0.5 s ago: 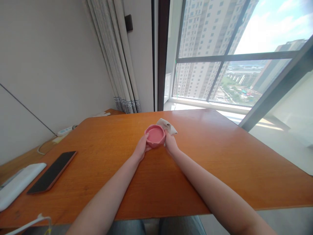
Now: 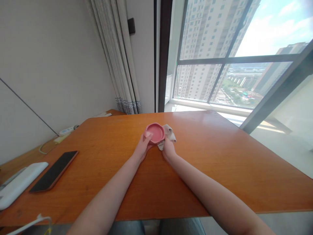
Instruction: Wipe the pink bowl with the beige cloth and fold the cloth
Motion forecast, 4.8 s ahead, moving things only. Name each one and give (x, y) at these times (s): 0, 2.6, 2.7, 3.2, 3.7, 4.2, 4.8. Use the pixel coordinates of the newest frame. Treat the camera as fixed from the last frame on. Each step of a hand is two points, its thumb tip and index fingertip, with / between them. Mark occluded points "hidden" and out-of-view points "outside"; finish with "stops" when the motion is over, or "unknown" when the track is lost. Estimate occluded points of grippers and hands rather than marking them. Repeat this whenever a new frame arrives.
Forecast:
pink bowl: (155, 134) hidden (201, 132) stops
beige cloth: (168, 135) (156, 151) (156, 150) (153, 144) (154, 141) stops
left hand: (151, 134)/(151, 131) (164, 159)/(163, 153) (161, 156)/(162, 155) (141, 136)/(141, 134) (147, 142)/(148, 141) (138, 149)/(140, 148) (145, 150)/(149, 151)

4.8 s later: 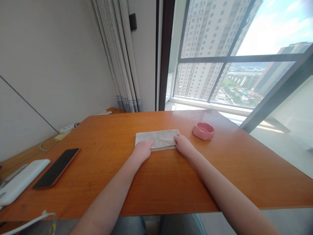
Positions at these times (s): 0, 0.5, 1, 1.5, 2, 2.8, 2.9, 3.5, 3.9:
beige cloth: (157, 140) (159, 141) (156, 143) (156, 143) (154, 143) (150, 141) (155, 140) (153, 141) (157, 143)
left hand: (147, 148)/(151, 149) (155, 142)/(156, 139) (154, 141)/(153, 135) (136, 140)/(133, 142) (135, 139)/(131, 139) (141, 132)/(140, 129) (152, 139)/(152, 136) (162, 149)/(164, 148) (160, 142)/(161, 139)
right hand: (179, 143)/(176, 145) (173, 138)/(170, 134) (163, 142)/(164, 135) (167, 140)/(174, 134) (163, 143)/(165, 134) (156, 151)/(159, 139) (157, 151)/(160, 137) (160, 152)/(162, 137) (160, 154)/(165, 134)

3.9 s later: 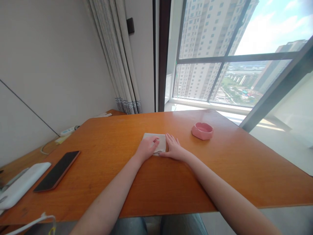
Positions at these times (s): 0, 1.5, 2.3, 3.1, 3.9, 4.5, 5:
pink bowl: (202, 131) (202, 131) (202, 131) (202, 131) (152, 135) (95, 139) (97, 139)
beige cloth: (156, 144) (218, 155) (225, 156) stops
left hand: (159, 142)/(160, 140) (155, 146)/(154, 139) (153, 143)/(155, 139) (153, 145)/(154, 139) (155, 148)/(154, 142) (105, 145)/(99, 145) (105, 143)/(101, 136)
right hand: (159, 155)/(164, 135) (210, 156)/(215, 156) (153, 141)/(149, 138) (179, 129)/(180, 121) (152, 144)/(152, 143) (149, 150)/(149, 149) (176, 139)/(178, 137)

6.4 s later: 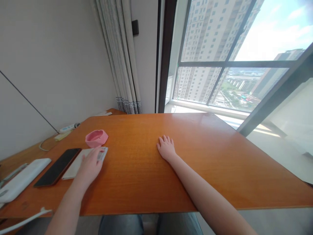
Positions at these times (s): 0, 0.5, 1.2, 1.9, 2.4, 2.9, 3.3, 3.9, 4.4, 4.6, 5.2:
pink bowl: (96, 138) (96, 138) (99, 136) (141, 133) (156, 139) (155, 143) (155, 143) (155, 143) (153, 139) (153, 139) (148, 132)
beige cloth: (85, 163) (86, 162) (86, 162) (86, 162) (86, 162) (96, 164) (102, 163) (161, 135) (159, 140) (158, 141) (155, 141)
left hand: (99, 160)/(105, 152) (154, 142)/(155, 138) (109, 133)/(98, 127) (145, 139)/(142, 140) (159, 147)/(158, 142) (86, 162)/(91, 157) (100, 158)/(96, 158) (156, 130)/(153, 126) (153, 139)/(151, 134) (152, 139)/(149, 135) (147, 135)/(141, 127)
right hand: (158, 144)/(159, 138) (158, 142)/(159, 139) (158, 142)/(160, 138) (165, 133)/(163, 130) (162, 135)/(159, 133) (162, 135)/(159, 134) (164, 134)/(161, 132) (168, 128)/(161, 131) (157, 145)/(155, 140) (155, 149)/(154, 145) (152, 144)/(149, 143)

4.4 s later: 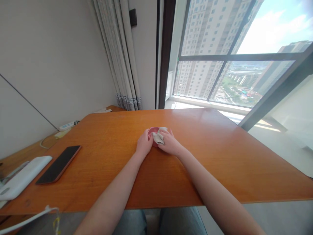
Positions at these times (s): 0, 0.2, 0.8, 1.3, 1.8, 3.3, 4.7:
pink bowl: (155, 136) (154, 136) (149, 128) (150, 127) (151, 126) (152, 128) (153, 131)
beige cloth: (160, 136) (159, 138) (156, 137) (156, 138) (157, 137) (157, 140) (156, 143)
left hand: (154, 136)/(151, 130) (153, 135)/(149, 131) (148, 132)/(142, 123) (149, 133)/(143, 125) (152, 132)/(146, 129) stops
right hand: (158, 142)/(156, 137) (156, 145)/(155, 141) (154, 141)/(150, 140) (151, 140)/(148, 137) (153, 139)/(151, 139) (154, 139)/(152, 140) (154, 142)/(153, 143)

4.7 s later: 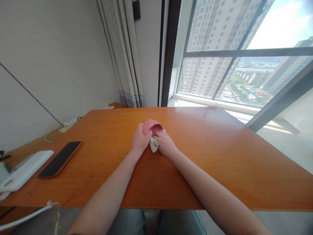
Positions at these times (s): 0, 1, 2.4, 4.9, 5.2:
beige cloth: (156, 141) (164, 128) (154, 133) (164, 128) (160, 126)
left hand: (150, 130)/(146, 127) (148, 129)/(148, 127) (148, 125)/(148, 121) (148, 125)/(157, 124) (149, 126)/(152, 122)
right hand: (154, 140)/(153, 141) (160, 133)/(160, 121) (150, 138)/(150, 128) (161, 133)/(160, 129) (159, 134)/(156, 125)

